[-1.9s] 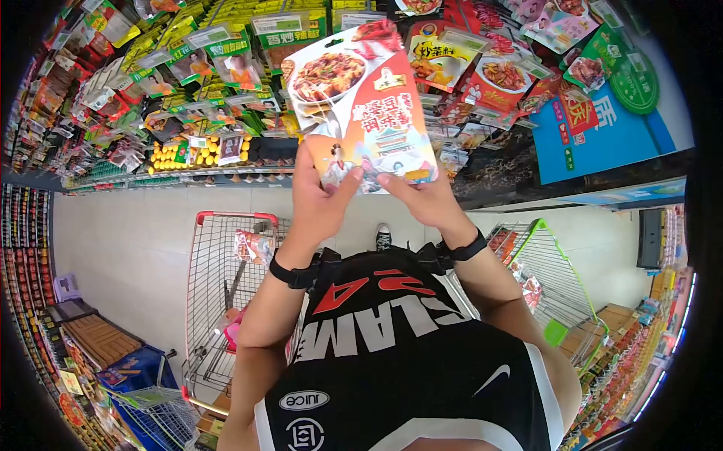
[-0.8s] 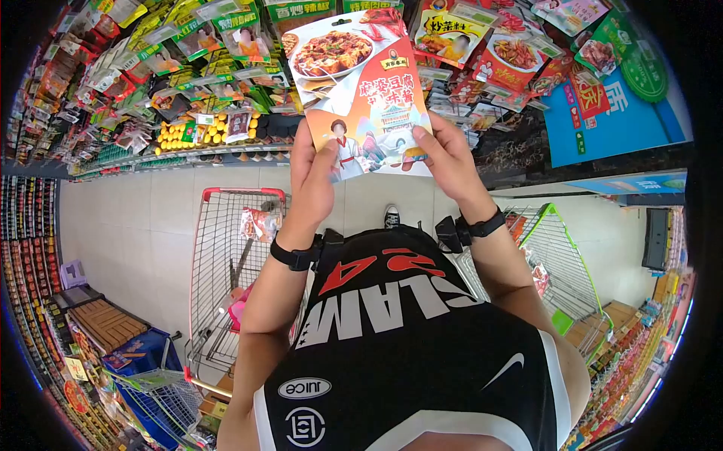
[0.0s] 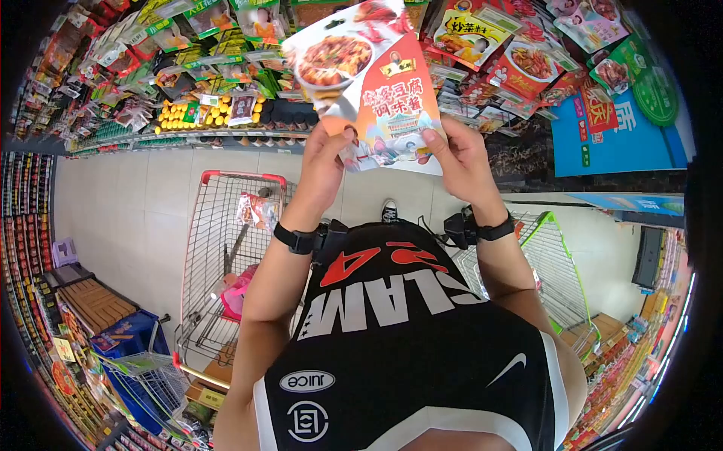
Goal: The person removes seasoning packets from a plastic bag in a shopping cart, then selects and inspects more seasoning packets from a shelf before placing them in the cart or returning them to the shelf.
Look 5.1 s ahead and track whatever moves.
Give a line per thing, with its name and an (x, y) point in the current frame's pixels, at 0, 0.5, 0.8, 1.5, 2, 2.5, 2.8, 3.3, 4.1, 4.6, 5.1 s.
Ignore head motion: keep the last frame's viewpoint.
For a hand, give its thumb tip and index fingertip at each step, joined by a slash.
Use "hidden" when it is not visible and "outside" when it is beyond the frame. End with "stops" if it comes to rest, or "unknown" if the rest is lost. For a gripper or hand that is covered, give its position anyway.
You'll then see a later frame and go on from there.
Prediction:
red and white mapo tofu seasoning packet: (367, 90) (370, 117) (376, 119) (383, 129) (365, 122) (361, 127) (348, 134) (252, 152) (262, 264) (255, 210) (258, 207)
left hand: (348, 129)/(353, 114) (376, 143)/(374, 142) (381, 148)/(378, 148) (389, 157)/(382, 159) (370, 166)/(365, 150) (346, 172)/(339, 173) (332, 181)/(322, 179) (240, 180)/(238, 177) (258, 262)/(262, 270) (251, 230)/(258, 231) (269, 257)/(273, 257)
right hand: (425, 135)/(415, 129) (410, 127)/(412, 117) (412, 131)/(418, 123) (401, 156)/(396, 145) (394, 158)/(393, 130) (369, 149)/(369, 134) (347, 144)/(346, 136) (290, 160)/(286, 157) (392, 209)/(396, 212) (358, 209)/(361, 210) (402, 196)/(401, 197)

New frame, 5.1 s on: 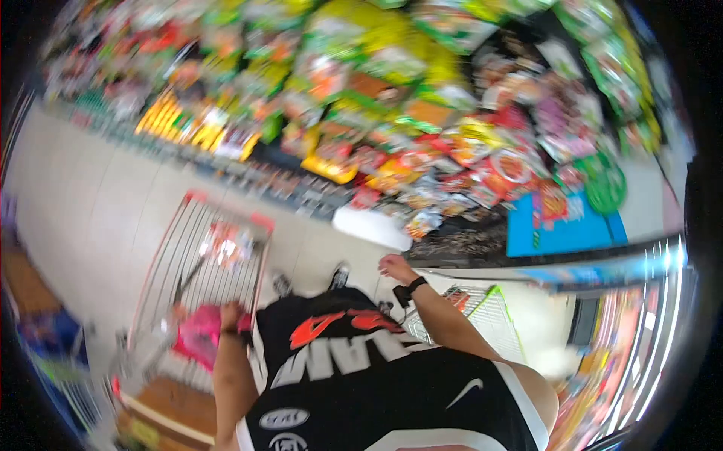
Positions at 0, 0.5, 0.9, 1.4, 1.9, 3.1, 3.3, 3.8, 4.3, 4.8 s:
red and white mapo tofu seasoning packet: hidden (544, 87) (544, 87) (541, 95) (559, 115) (359, 222) (367, 220) (351, 225) (365, 218) (279, 228)
left hand: (235, 298)/(238, 299) (236, 264)/(238, 264) (259, 269)/(259, 271) (281, 284)/(271, 277) (312, 285)/(311, 285) (337, 258)/(328, 246) (352, 256)/(341, 237) (353, 264)/(354, 245) (378, 281)/(384, 244) (274, 255)/(274, 245)
right hand: (380, 262)/(379, 263) (534, 158)/(529, 155) (557, 122)/(531, 110) (549, 115)/(536, 107) (559, 142)/(554, 134) (412, 272)/(408, 256) (408, 270)/(402, 260) (385, 263)/(394, 244) (354, 250)/(346, 227) (301, 259)/(298, 244)

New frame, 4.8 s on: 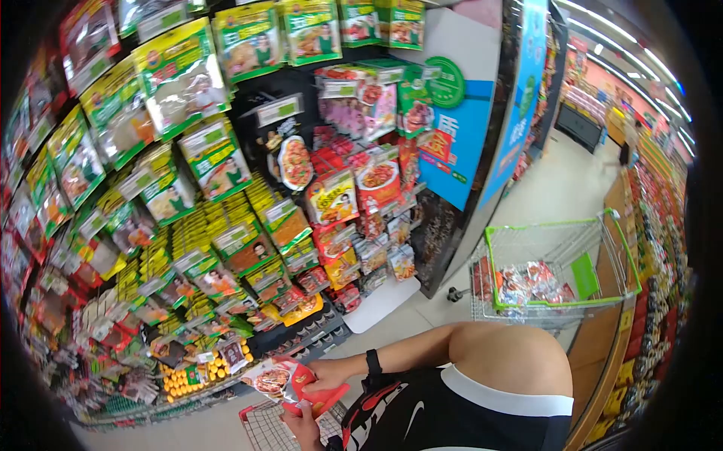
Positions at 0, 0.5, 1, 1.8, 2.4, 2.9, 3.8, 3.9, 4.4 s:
red and white mapo tofu seasoning packet: (294, 386) (257, 415) (285, 428) (319, 434) (310, 418) (303, 419) stops
left hand: (304, 403)/(299, 397) (284, 437)/(273, 434) (300, 450)/(289, 450) (315, 438)/(315, 437) (318, 421)/(323, 421) (341, 428)/(341, 426) (466, 360)/(462, 358) (457, 351)/(455, 350) (439, 367)/(438, 369)
right hand: (307, 393)/(301, 387) (289, 439)/(260, 419) (285, 440)/(282, 441) (375, 333)/(379, 332) (392, 370)/(394, 370) (453, 360)/(453, 361) (540, 332)/(535, 335) (553, 318)/(546, 321) (584, 254)/(583, 254)

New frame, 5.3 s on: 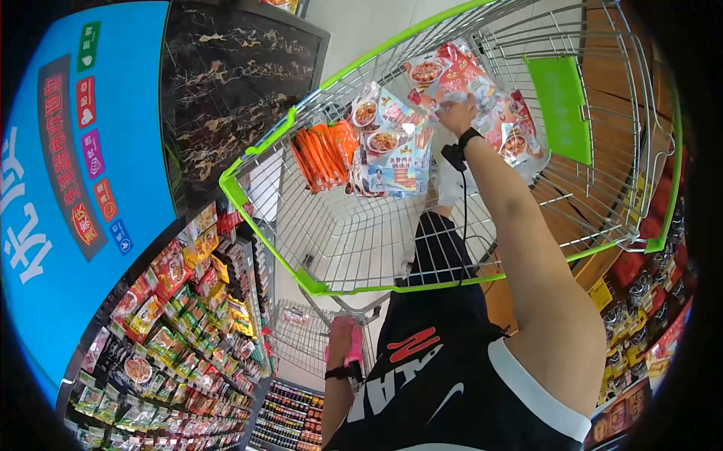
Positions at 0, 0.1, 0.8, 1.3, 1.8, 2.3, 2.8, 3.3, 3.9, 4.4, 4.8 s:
red and white mapo tofu seasoning packet: (450, 81) (450, 80) (264, 358) (264, 408) (219, 404) (169, 387) (148, 378) (131, 388) (124, 393) stops
left hand: (352, 324)/(352, 319) (349, 315)/(350, 310) (315, 345)/(314, 339) (287, 406)/(275, 396) (231, 399)/(223, 392) (181, 384)/(171, 379) (160, 378)/(156, 375) (131, 396)/(124, 396) (131, 401)/(124, 405) (131, 400)/(124, 404) (130, 393)/(122, 395)
right hand: (437, 114)/(445, 106) (436, 109)/(446, 107) (300, 346)/(300, 341) (288, 397)/(286, 394) (232, 391)/(227, 388) (183, 373)/(174, 364) (162, 364)/(156, 359) (133, 359)/(126, 353) (123, 369)/(117, 363) stops

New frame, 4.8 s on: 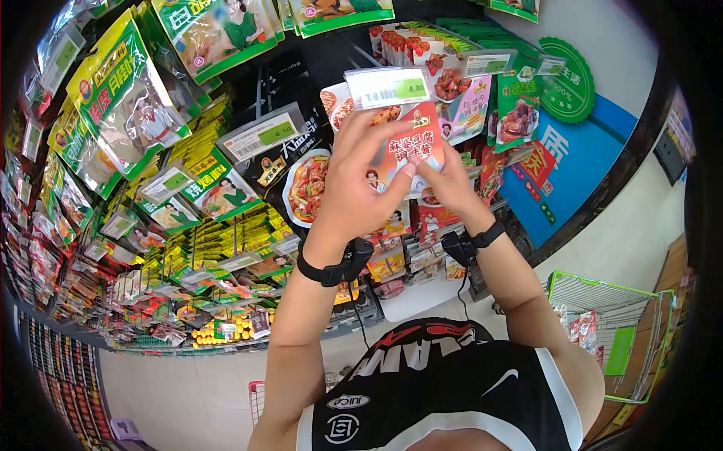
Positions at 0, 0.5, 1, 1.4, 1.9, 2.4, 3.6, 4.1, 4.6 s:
red and white mapo tofu seasoning packet: (390, 135) (395, 127) (375, 117) (377, 114) (369, 107) (376, 93) (360, 99) stops
left hand: (408, 167)/(407, 128) (413, 147)/(409, 103) (412, 139)/(398, 99) (386, 137)/(386, 101) (402, 132)/(393, 80) (413, 136)/(397, 99) unknown
right hand: (413, 159)/(414, 138) (442, 202)/(443, 177) (477, 256)/(475, 250) (497, 275)/(494, 272) (512, 292)/(510, 292) (534, 307)/(533, 305) (514, 399)/(514, 392) (584, 371)/(579, 365) (610, 341)/(607, 341)

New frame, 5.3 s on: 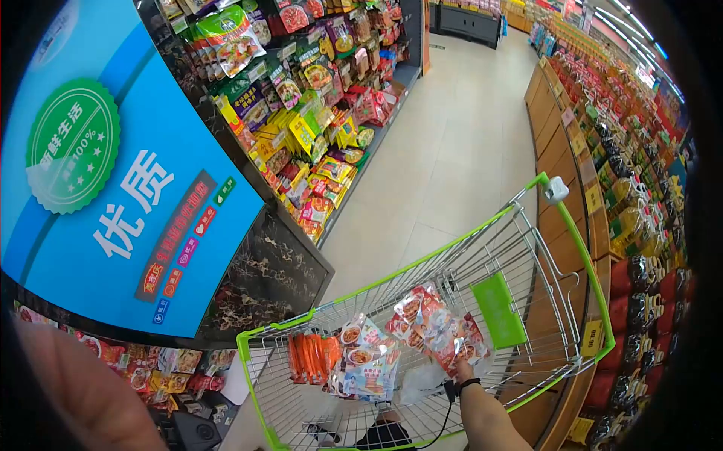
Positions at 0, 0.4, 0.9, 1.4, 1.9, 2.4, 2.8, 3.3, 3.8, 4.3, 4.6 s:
red and white mapo tofu seasoning packet: (452, 341) (448, 338) (429, 343) outside hidden outside outside (89, 407) (69, 395) hidden hidden
left hand: (442, 83)/(410, 54) (472, 61)/(429, 25) unknown
right hand: (455, 358)/(453, 360) (458, 350)/(455, 352) (427, 351)/(423, 351) outside unknown

